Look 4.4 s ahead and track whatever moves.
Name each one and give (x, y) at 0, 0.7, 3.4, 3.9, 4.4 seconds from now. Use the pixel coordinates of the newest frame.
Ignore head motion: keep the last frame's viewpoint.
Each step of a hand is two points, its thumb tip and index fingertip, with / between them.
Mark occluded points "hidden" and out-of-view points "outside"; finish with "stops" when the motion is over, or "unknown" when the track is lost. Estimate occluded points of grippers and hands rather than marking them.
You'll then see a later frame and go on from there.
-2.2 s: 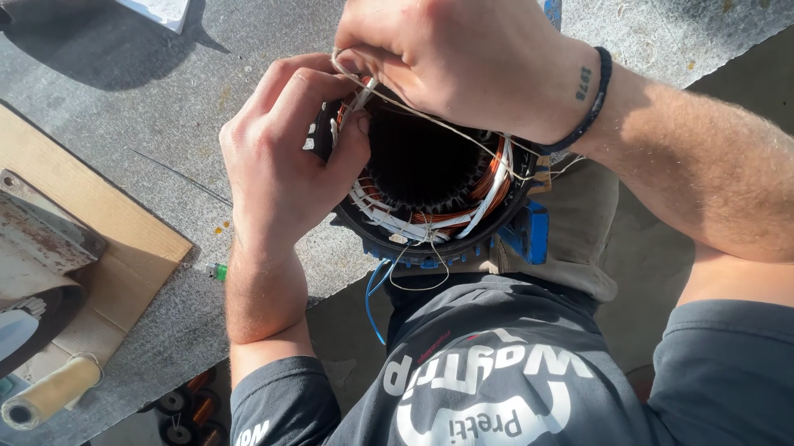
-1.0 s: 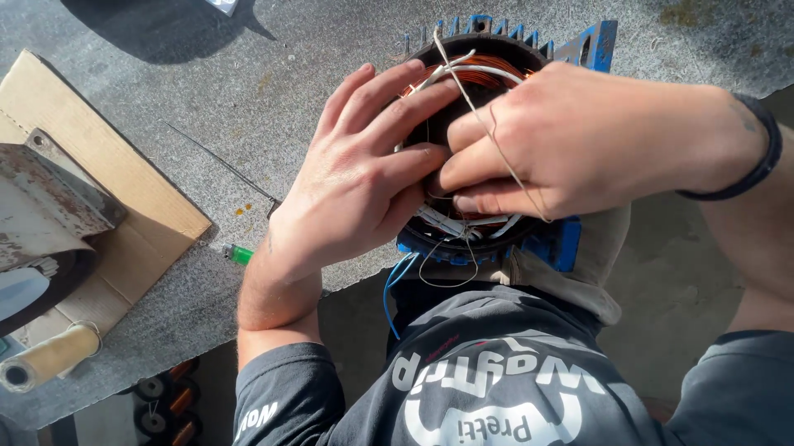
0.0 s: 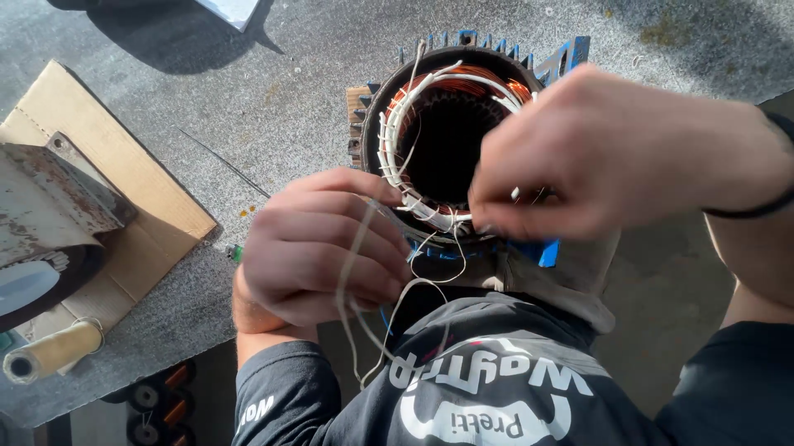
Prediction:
white lacing string: (354, 260) (299, 243) (636, 199) (567, 195) (534, 254)
left hand: (388, 306)/(396, 291) (257, 300)/(259, 271) (477, 114)/(485, 94) (481, 148)/(472, 139) (618, 381)/(614, 364)
right hand: (491, 234)/(487, 216) (496, 181)/(498, 174) unknown

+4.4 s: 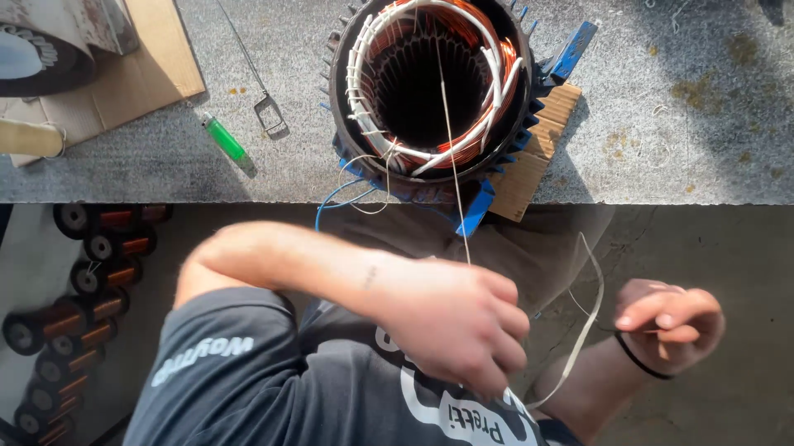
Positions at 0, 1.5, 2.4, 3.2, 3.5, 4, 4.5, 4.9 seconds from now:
white lacing string: (468, 254) (477, 227) (475, 228) (511, 330) (512, 319) (460, 315) (398, 216) (306, 192)
bent copper wire needle: (648, 331) (608, 278) (560, 241) (667, 284) outside outside outside (791, 189)
left hand: (469, 387)/(474, 370) (538, 315)/(545, 318) (540, 315)/(543, 322) (473, 323)/(475, 315) (428, 298)/(441, 291) (355, 320)/(389, 310) (250, 206)/(230, 155) (179, 157)/(177, 159)
right hand: (700, 337)/(676, 315) (630, 284)/(635, 271) (572, 278)/(596, 282) (718, 335)/(716, 328) outside outside outside outside

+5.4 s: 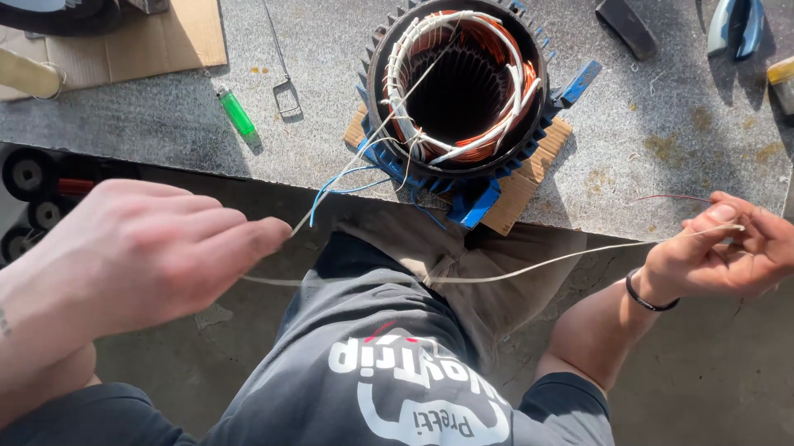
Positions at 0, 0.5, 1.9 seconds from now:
white lacing string: (323, 284) (401, 295) (400, 172)
bent copper wire needle: (676, 197) (610, 109) (449, 20)
left hand: (242, 239)/(270, 217) (342, 301)/(336, 279) (290, 292)/(313, 292)
right hand: (742, 202)/(751, 208) (623, 147)/(668, 156) (459, 40)/(472, 38)

